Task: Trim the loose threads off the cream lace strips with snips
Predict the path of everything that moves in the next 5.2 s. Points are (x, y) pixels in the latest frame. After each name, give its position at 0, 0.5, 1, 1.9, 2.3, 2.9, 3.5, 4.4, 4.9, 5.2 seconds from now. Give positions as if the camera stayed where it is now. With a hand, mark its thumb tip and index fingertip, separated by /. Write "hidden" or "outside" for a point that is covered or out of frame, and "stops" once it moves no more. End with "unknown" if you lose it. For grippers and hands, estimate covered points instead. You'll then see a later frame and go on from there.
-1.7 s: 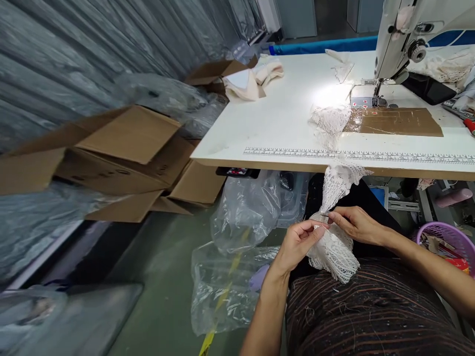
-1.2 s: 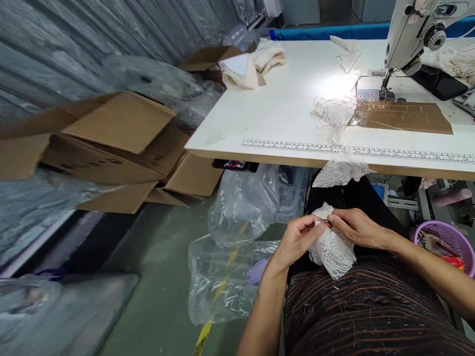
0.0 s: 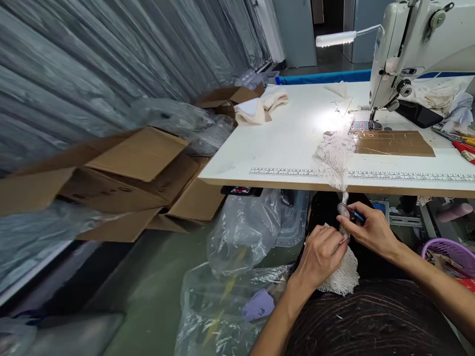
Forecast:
blue-handled thread snips: (356, 216) (351, 259) (336, 230) (334, 235) (351, 252) (359, 227) (365, 259) (349, 238) (338, 258) (342, 246)
chain of cream lace strips: (338, 178) (332, 187) (331, 190) (331, 182) (331, 182) (333, 194) (341, 206) (344, 201) stops
left hand: (345, 240)/(346, 248) (334, 245)/(342, 243) (336, 241)/(337, 240) (333, 238)/(333, 242) (337, 241)/(337, 244) (327, 211)/(325, 205) (332, 242)/(339, 230) (339, 274)/(340, 272) (335, 281)/(336, 257) (333, 279)/(337, 251)
right hand: (340, 216)/(343, 217) (341, 265)/(331, 271) (333, 227)/(342, 245) (332, 232)/(344, 247) (334, 269)/(345, 264) (338, 228)/(344, 238) (347, 259)/(358, 272) (332, 239)/(336, 248) (336, 258)/(343, 274) (340, 247)/(344, 262)

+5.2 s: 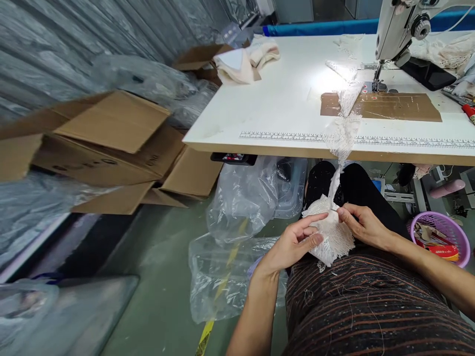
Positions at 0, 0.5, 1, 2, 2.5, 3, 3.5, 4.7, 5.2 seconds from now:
blue-handled thread snips: (337, 211) (344, 212) (349, 210) (365, 192) (365, 198) (363, 228) (354, 182) (339, 202) (335, 203)
chain of cream lace strips: (338, 166) (344, 145) (344, 145) (344, 145) (344, 145) (344, 145) (343, 147) (341, 158) (343, 150)
left hand: (328, 237)/(332, 216) (333, 229)/(332, 204) (333, 216)/(331, 220) (335, 227)/(328, 223) (317, 203)/(317, 201) (322, 210)/(321, 204) (335, 178)/(332, 169) (337, 207)/(339, 209) (334, 206)/(335, 211)
right hand: (335, 209)/(338, 225) (324, 218)/(323, 225) (348, 200)/(336, 215) (354, 191)/(358, 207) (354, 195)/(359, 213) (345, 229)/(349, 231) (341, 178)/(339, 179) (340, 197)/(341, 216) (334, 201)/(336, 216)

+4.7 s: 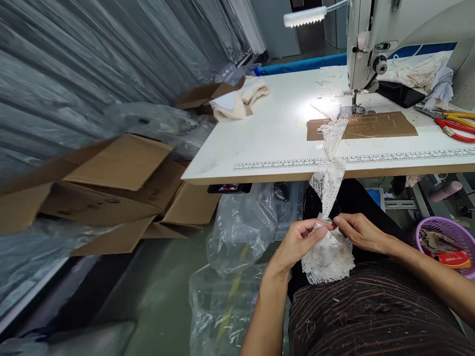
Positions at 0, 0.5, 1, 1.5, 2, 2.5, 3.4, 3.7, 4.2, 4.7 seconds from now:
blue-handled thread snips: (332, 222) (329, 223) (343, 237) (356, 207) (348, 238) (334, 217) (337, 229) (345, 226) (354, 206) (346, 245)
chain of cream lace strips: (329, 180) (331, 171) (331, 171) (335, 179) (332, 180) (329, 178) (331, 170) (331, 170) (337, 183) (321, 181)
bundle of cream lace pieces: (328, 255) (326, 256) (324, 257) (327, 262) (327, 262) (325, 258) (319, 261) (324, 265) stops
left hand: (330, 228)/(334, 228) (327, 228)/(330, 231) (326, 228)/(329, 225) (338, 210)/(339, 217) (322, 220)/(333, 201) (327, 225)/(328, 224) (320, 222)/(323, 229) (324, 207)/(317, 196) (341, 228)/(341, 225) (328, 231)/(341, 211)
right hand: (332, 218)/(336, 236) (327, 222)/(332, 236) (327, 254)/(340, 248) (337, 210)/(344, 211) (331, 242)/(335, 250) (335, 213)/(335, 230) (320, 239)/(333, 240) (332, 230)/(342, 233) (342, 207)/(345, 210) (331, 253)/(333, 261)

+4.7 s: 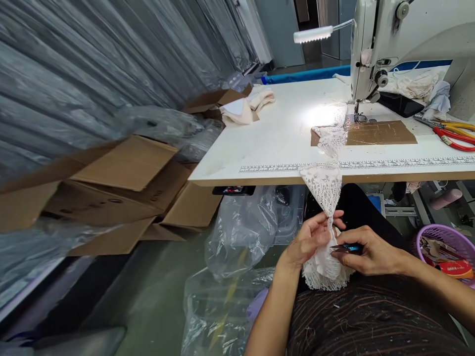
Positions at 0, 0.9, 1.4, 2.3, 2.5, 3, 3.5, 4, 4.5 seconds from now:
blue-handled thread snips: (347, 248) (331, 215) (329, 220) (351, 201) (348, 238) (337, 221) (329, 217) (354, 209) (348, 223)
chain of cream lace strips: (324, 185) (324, 172) (324, 172) (323, 181) (325, 185) (322, 185) (326, 176) (326, 176) (322, 194)
left hand: (330, 233)/(343, 214) (328, 221)/(328, 226) (330, 223)/(329, 229) (323, 224)/(316, 207) (302, 213)/(320, 197) (328, 225)/(326, 220) (329, 221)/(329, 226) (325, 242)/(322, 221) (306, 220)/(326, 211)
right hand: (333, 255)/(335, 263) (330, 213)/(333, 230) (325, 215)/(339, 232) (329, 200)/(337, 210) (325, 242)/(343, 251) (338, 218)/(336, 235) (326, 213)/(334, 231) (335, 207)/(340, 207) (325, 226)/(335, 235)

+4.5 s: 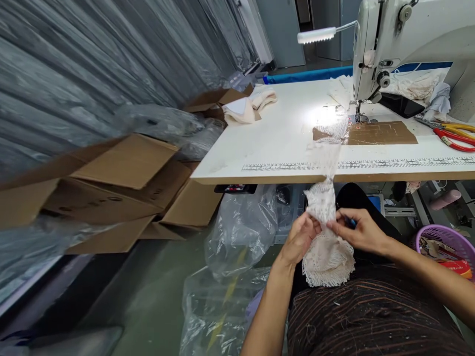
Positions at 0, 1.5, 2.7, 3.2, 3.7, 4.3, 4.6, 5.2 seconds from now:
blue-handled thread snips: (349, 222) (351, 224) (340, 231) (328, 221) (341, 239) (353, 205) (347, 260) (331, 226)
chain of cream lace strips: (324, 193) (327, 176) (320, 187) (319, 189) (330, 177) (326, 189) (325, 180) (321, 186)
left hand: (308, 218)/(327, 210) (327, 236)/(326, 221) (329, 230)/(328, 228) (326, 223)/(329, 229) (326, 229)/(327, 231) (323, 221)/(311, 201) (318, 215)/(335, 206) (332, 232)/(333, 233)
right hand: (326, 224)/(336, 233) (335, 224)/(339, 222) (332, 239)/(334, 243) (326, 219)/(334, 235) (329, 242)/(338, 250) (332, 205)/(346, 216) (327, 270)/(338, 278) (328, 222)/(337, 240)

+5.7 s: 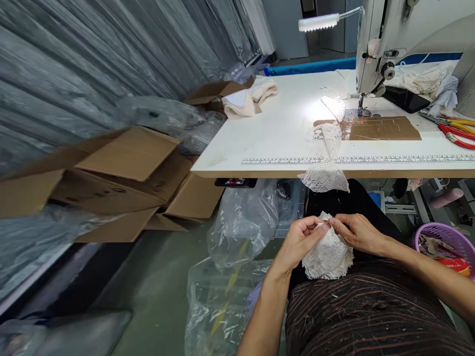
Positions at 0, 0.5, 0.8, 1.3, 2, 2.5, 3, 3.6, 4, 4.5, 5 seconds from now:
blue-handled thread snips: (331, 222) (359, 204) (356, 186) (347, 266) (327, 221) (331, 215) (345, 192) (340, 239) (339, 218) (332, 211) (336, 214)
chain of cream lace strips: (325, 175) (325, 175) (325, 176) (317, 190) (324, 186) (328, 172) (327, 177) (325, 164) (322, 174) (324, 166) (324, 166)
bundle of cream lace pieces: (327, 253) (332, 253) (332, 253) (332, 253) (328, 255) (329, 252) (337, 251) (325, 254) (331, 252) stops
left hand: (334, 225)/(332, 229) (335, 239)/(335, 224) (333, 234)/(332, 218) (322, 212)/(342, 211) (325, 226)/(326, 230) (326, 227)/(329, 233) (327, 228)/(330, 223) (309, 202)/(325, 198) (327, 221)/(329, 223) (326, 217)/(328, 221) (328, 218)/(330, 225)
right hand: (326, 220)/(338, 235) (340, 203)/(344, 197) (336, 183)/(340, 189) (332, 275)/(339, 285) (324, 221)/(330, 236) (329, 210)/(330, 233) (325, 187)/(337, 185) (325, 240)/(342, 250) (341, 211)/(337, 228) (330, 205)/(330, 225) (327, 219)/(333, 230)

